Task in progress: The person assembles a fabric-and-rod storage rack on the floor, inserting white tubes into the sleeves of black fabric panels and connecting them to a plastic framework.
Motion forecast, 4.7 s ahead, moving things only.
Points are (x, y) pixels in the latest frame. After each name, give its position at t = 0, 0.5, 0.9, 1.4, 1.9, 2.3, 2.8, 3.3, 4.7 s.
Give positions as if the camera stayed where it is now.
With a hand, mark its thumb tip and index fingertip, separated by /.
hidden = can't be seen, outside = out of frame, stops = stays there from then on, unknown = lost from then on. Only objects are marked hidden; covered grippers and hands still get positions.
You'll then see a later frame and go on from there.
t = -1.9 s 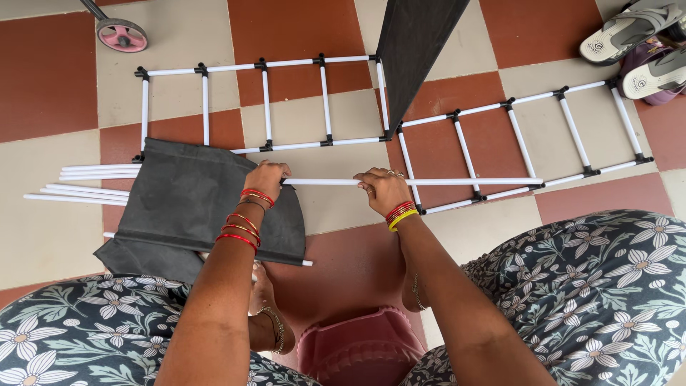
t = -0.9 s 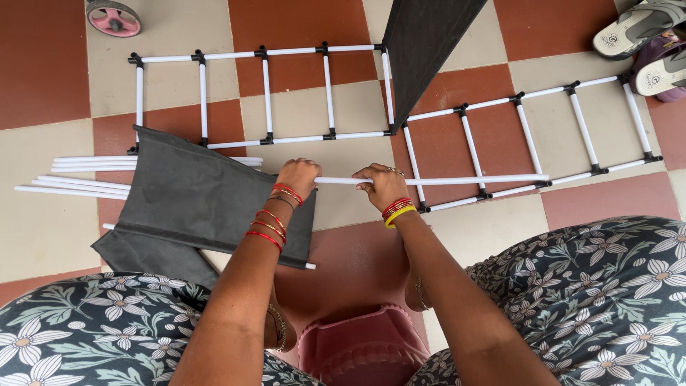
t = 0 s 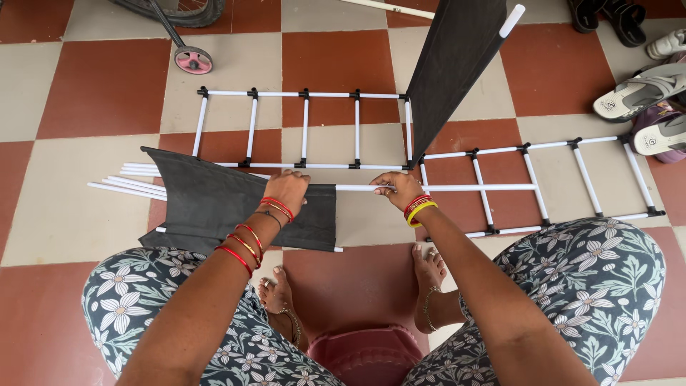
black fabric panel with sleeves: (230, 206) (230, 206) (240, 210) (240, 205) (256, 210) (253, 208) (261, 206) (258, 205) (280, 194)
white tube: (413, 188) (409, 188) (395, 193) (373, 182) (360, 190) (347, 181) (359, 186) (353, 174) (357, 156)
left hand: (302, 201)/(302, 187) (305, 193)/(307, 191) (317, 194)/(321, 192) (301, 187)/(308, 182) (320, 193)/(331, 183) (305, 185)/(314, 176) (323, 189)/(331, 182) (314, 188)/(322, 179) (318, 173)/(336, 157)
right hand: (375, 192)/(373, 186) (375, 195)/(372, 188) (352, 199)/(350, 183) (381, 188)/(376, 180) (349, 198)/(346, 177) (371, 190)/(372, 178) (353, 195)/(354, 172) (401, 136)/(403, 149) (378, 223)/(395, 227)

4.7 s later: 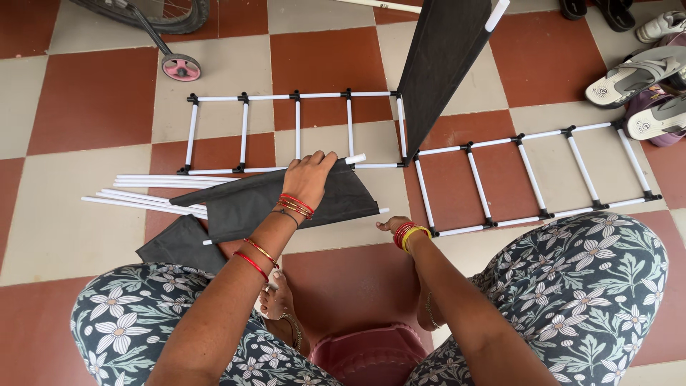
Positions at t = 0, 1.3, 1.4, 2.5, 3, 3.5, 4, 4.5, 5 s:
black fabric panel with sleeves: (277, 202) (339, 104) (342, 103) (362, 96) (364, 80) (373, 56) (382, 53) stops
white tube: (352, 160) (266, 68) (269, 76) (309, 77) (308, 45) (332, 1) outside outside outside
left hand: (314, 178)/(331, 162) (279, 102)/(272, 75) (280, 105)/(278, 88) (309, 111)/(299, 84) (313, 84)/(304, 59) (324, 46)/(321, 15) (329, 27)/outside (330, 25)/outside (318, 30)/outside
right hand: (377, 225)/(394, 228) (405, 90)/(416, 84) (408, 89)/(419, 82) (414, 85)/(425, 80) (421, 76)/(428, 71) (417, 71)/(427, 66) (424, 63)/(444, 55) (432, 59)/(450, 53) (433, 56)/(448, 53)

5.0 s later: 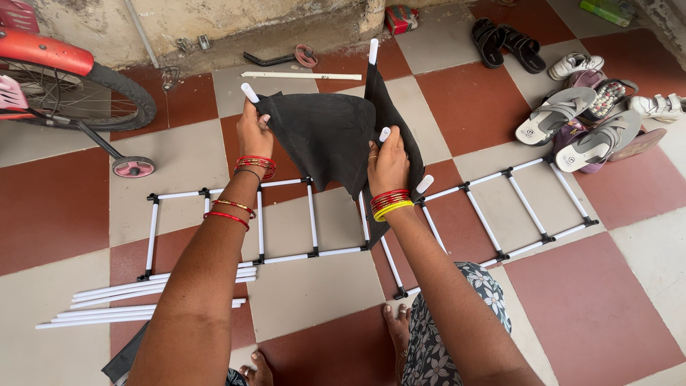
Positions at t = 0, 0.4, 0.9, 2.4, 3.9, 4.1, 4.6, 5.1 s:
black fabric panel with sleeves: (325, 134) (328, 140) (331, 129) (319, 120) (311, 146) (309, 141) stops
white tube: (251, 94) (258, 93) (277, 84) (277, 84) (269, 96) stops
left hand: (258, 121)/(253, 93) (272, 93)/(272, 101) (265, 66)/(273, 75) (267, 60)/(286, 76) (330, 227)/(321, 211) (330, 224)/(320, 211) (320, 218)/(314, 213) (320, 218)/(316, 214)
right hand: (373, 140)/(386, 135) (371, 149)/(384, 144) (371, 150)/(386, 142) (351, 148)/(363, 131) (323, 197)/(328, 160) (315, 196)/(323, 156) (310, 194)/(316, 157) (316, 191)/(318, 154)

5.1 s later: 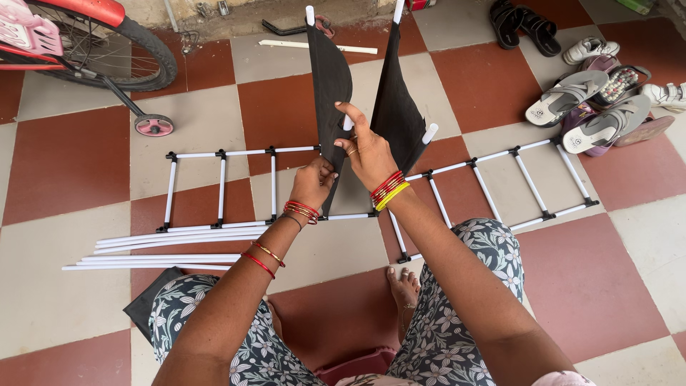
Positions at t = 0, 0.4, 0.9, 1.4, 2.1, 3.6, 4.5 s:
black fabric panel with sleeves: (330, 91) (331, 92) (330, 95) (329, 79) (333, 76) (343, 94) (346, 93)
white tube: (311, 17) (311, 17) (311, 17) (311, 17) (311, 17) (333, 25) hidden
left hand: (334, 176)/(331, 172) (335, 177)/(331, 172) (342, 177)/(329, 174) (339, 167)/(324, 169) (344, 169)/(329, 179) (355, 149)/(355, 125) (349, 129)/(367, 146)
right hand: (337, 141)/(343, 101) (335, 145)/(338, 107) (329, 151)/(330, 115) (322, 89)/(317, 80) (273, 93)/(303, 126) outside/(336, 17) outside/(338, 25)

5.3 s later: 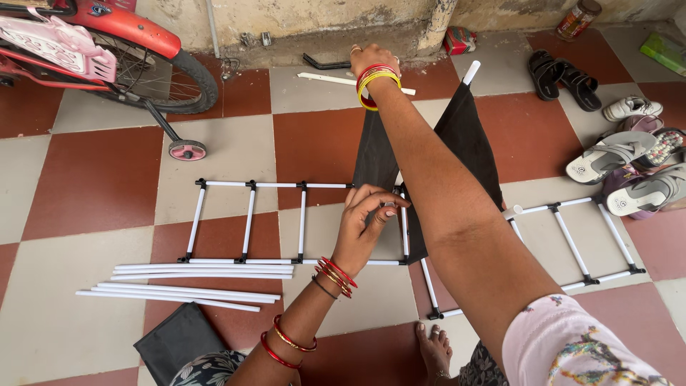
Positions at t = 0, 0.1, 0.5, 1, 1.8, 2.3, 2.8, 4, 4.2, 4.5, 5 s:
black fabric panel with sleeves: (375, 150) (376, 151) (379, 148) (375, 144) (362, 144) (355, 158) (360, 156) stops
left hand: (396, 207)/(405, 206) (402, 214)/(405, 204) (393, 215)/(394, 194) (391, 217)/(368, 177) (342, 247)/(349, 215) (356, 260)/(355, 219) (364, 267)/(363, 230) (338, 270)/(334, 240) (324, 277)/(318, 252) (292, 290)/(287, 271) (232, 323)/(218, 320)
right hand: (357, 44)/(369, 61) (361, 41)/(354, 68) (399, 33)/(391, 41) (405, 138)/(409, 120) (354, 227)/(361, 205) (360, 204)/(364, 177) (366, 197)/(374, 171) (349, 221)/(357, 196) (330, 245)/(327, 227) (310, 277)/(302, 261) (296, 290)/(289, 277)

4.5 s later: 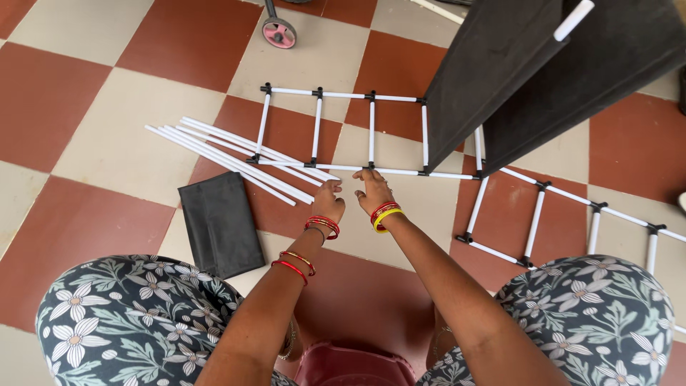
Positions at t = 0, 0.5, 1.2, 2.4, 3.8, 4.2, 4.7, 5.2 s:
folded black fabric stack: (221, 223) (221, 223) (226, 203) (234, 182) (213, 201) stops
bunch of white tubes: (242, 159) (242, 159) (242, 159) (242, 159) (235, 144) (241, 154) (237, 150) (212, 167)
left hand: (337, 200)/(339, 182) (274, 211)/(262, 204) (253, 222)/(207, 246) (293, 209)/(283, 191) (294, 195)/(269, 199) (288, 200)/(277, 206) (280, 204)/(272, 212) (269, 207)/(266, 213)
right hand: (359, 194)/(356, 177) (339, 204)/(336, 190) (339, 217)/(337, 209) (329, 196)/(335, 172) (313, 235)/(300, 211) (314, 230)/(304, 205) (318, 226)/(312, 210) (321, 224)/(315, 213)

